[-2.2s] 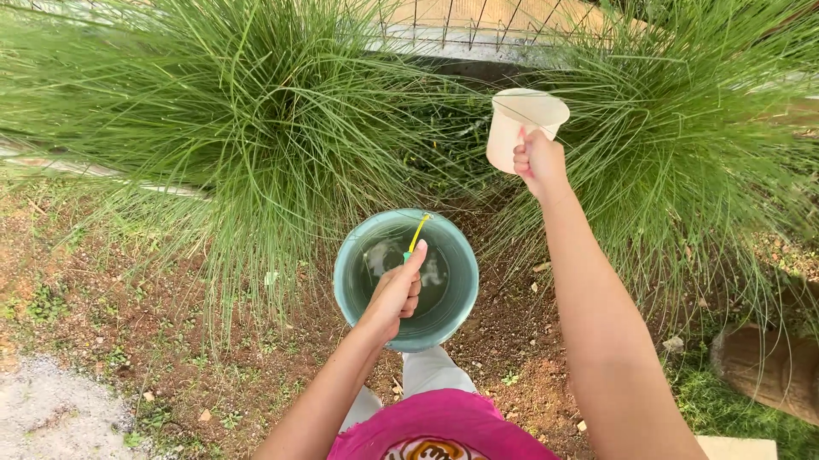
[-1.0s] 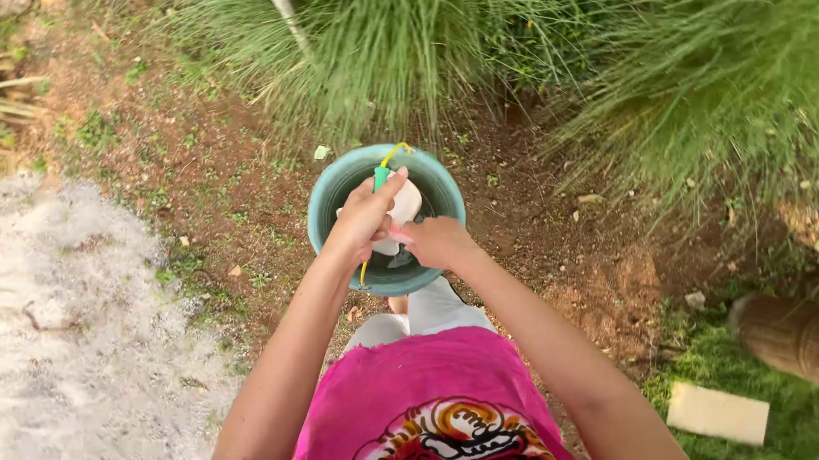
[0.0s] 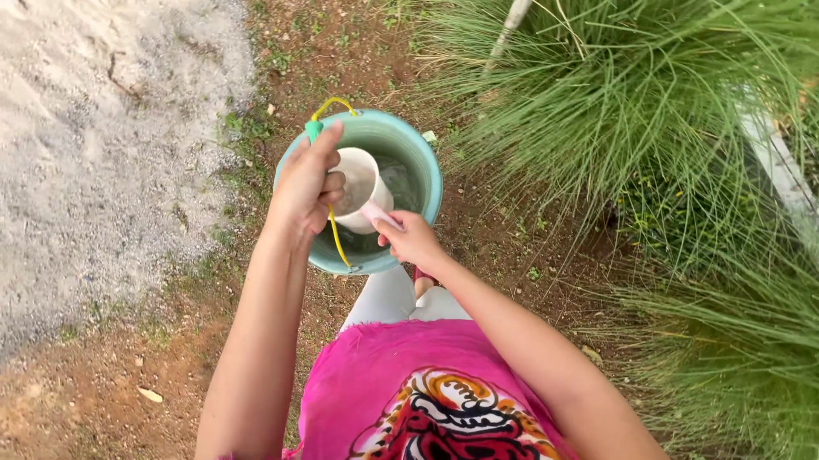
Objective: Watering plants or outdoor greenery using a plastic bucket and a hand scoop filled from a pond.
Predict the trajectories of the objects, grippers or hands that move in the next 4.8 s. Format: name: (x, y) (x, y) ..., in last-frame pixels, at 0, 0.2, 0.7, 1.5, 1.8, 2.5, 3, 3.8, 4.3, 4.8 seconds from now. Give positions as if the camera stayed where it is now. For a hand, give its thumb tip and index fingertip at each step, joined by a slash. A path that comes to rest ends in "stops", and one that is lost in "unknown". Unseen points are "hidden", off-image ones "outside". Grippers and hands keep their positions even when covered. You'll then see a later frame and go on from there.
green plastic bucket with yellow handle: (361, 194) (334, 158) (163, 51) outside outside outside outside outside outside outside
white plastic scoop with pink handle: (357, 190) (331, 153) outside outside outside outside outside outside outside outside
left hand: (337, 127)/(321, 148) (274, 80)/(271, 111) outside/(131, 5) outside outside outside outside outside outside outside
right hand: (375, 224)/(374, 228) (360, 186)/(359, 193) outside outside outside outside outside outside outside outside

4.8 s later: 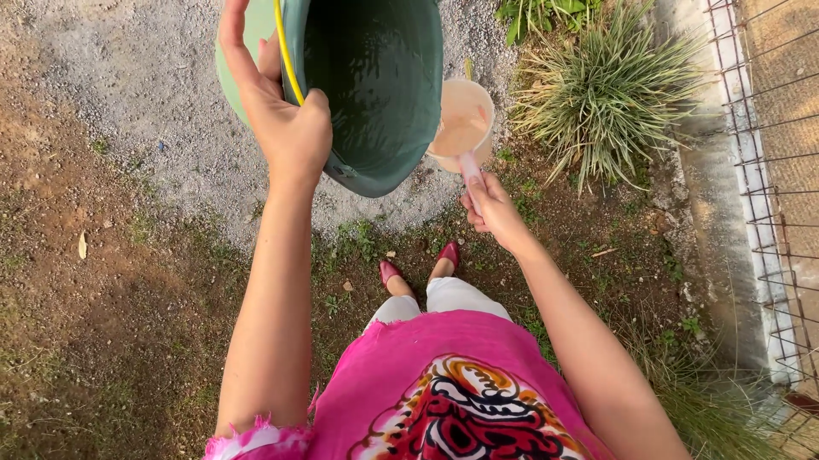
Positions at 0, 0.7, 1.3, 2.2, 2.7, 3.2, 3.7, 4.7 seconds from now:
green plastic bucket with yellow handle: (343, 79) (337, 69) (384, 48) outside outside outside outside (734, 16)
white plastic scoop with pink handle: (461, 124) (437, 112) (482, 116) outside outside outside outside (635, 157)
left hand: (314, 94)/(235, 5) (329, 84)/(311, 16) (333, 70)/outside outside outside outside outside (653, 25)/outside
right hand: (475, 177)/(468, 182) (441, 181)/(446, 170) (467, 170)/(470, 160) outside outside outside outside (596, 192)/(587, 197)

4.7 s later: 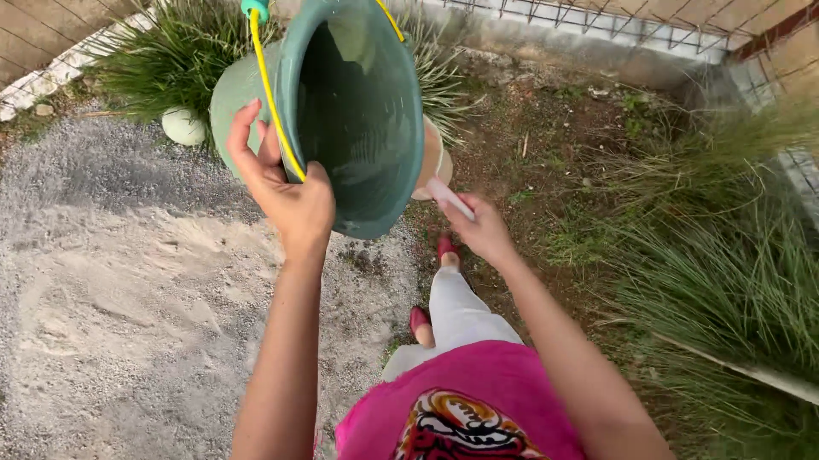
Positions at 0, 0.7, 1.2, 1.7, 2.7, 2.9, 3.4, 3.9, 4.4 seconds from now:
green plastic bucket with yellow handle: (333, 118) (639, 329) outside outside outside outside outside outside outside
white plastic scoop with pink handle: (431, 158) (617, 329) (682, 443) outside outside outside outside outside outside
left hand: (311, 165)/(252, 105) (573, 375)/(603, 386) outside outside outside outside outside outside outside
right hand: (444, 205)/(446, 207) (619, 380)/(604, 366) outside outside outside outside outside outside outside

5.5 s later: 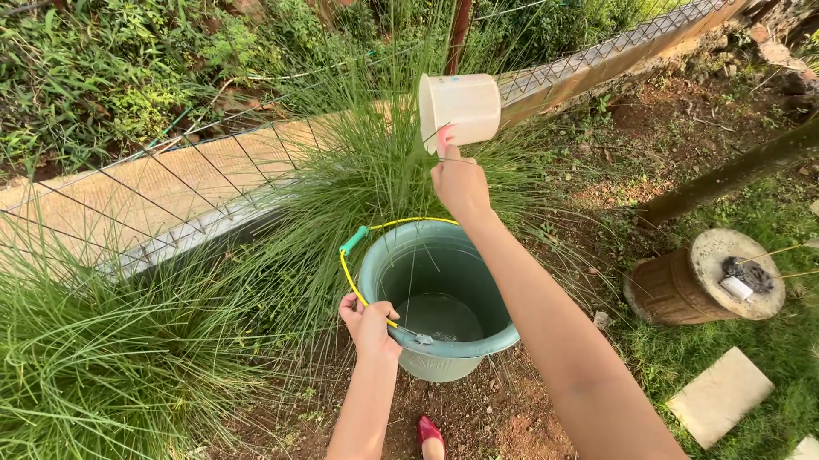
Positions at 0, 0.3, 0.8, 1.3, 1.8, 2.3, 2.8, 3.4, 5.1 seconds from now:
green plastic bucket with yellow handle: (439, 296) (437, 290) (424, 308) (296, 452) outside outside outside hidden hidden
white plastic scoop with pink handle: (459, 111) (448, 91) (500, 75) (570, 354) outside outside outside outside hidden
left hand: (392, 308)/(359, 293) (391, 305)/(356, 289) (364, 334)/(326, 314) outside outside outside outside unknown
right hand: (440, 165)/(451, 158) (433, 170)/(443, 161) (485, 159)/(496, 133) (562, 446)/(565, 418) outside outside outside outside unknown

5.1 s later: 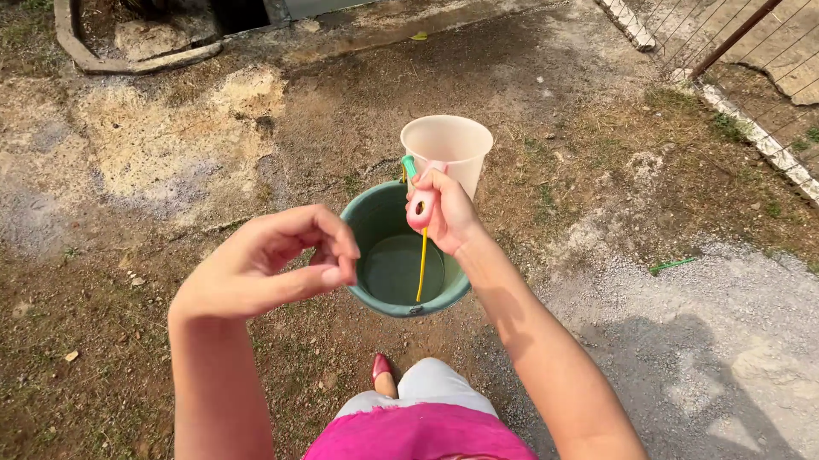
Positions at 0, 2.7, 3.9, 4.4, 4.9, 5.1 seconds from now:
green plastic bucket with yellow handle: (404, 248) outside outside outside outside outside
white plastic scoop with pink handle: (445, 156) outside outside outside (359, 3) (353, 18)
left hand: (323, 291)/(339, 275) outside outside outside outside outside
right hand: (421, 182)/(416, 181) outside outside outside (365, 18)/(367, 17) (358, 24)/(361, 27)

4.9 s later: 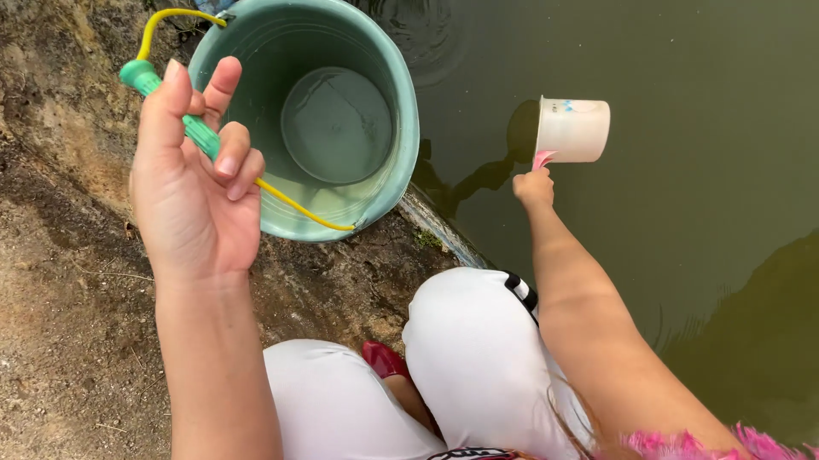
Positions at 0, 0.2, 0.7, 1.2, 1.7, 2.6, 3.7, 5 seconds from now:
green plastic bucket with yellow handle: (305, 118) (327, 120) (323, 137) (293, 160) (283, 154) (291, 155) (385, 113) (352, 132)
white plastic scoop with pink handle: (571, 130) (500, 141) (492, 51) (445, 0) outside outside (556, 119) outside
left hand: (157, 73)/(194, 95) (173, 78)/(206, 124) (143, 87)/(196, 119) (192, 80)/(240, 74) (177, 58)/(233, 53) (196, 42)/(242, 46) (234, 43)/(288, 46) (337, 40)/(336, 50)
right hand: (520, 176)/(534, 173) (482, 171)/(479, 179) (477, 110)/(476, 113) (445, 79)/(451, 78) (443, 86)/(448, 78) (413, 101)/(422, 82) (502, 163)/(515, 160) (510, 36)/(506, 40)

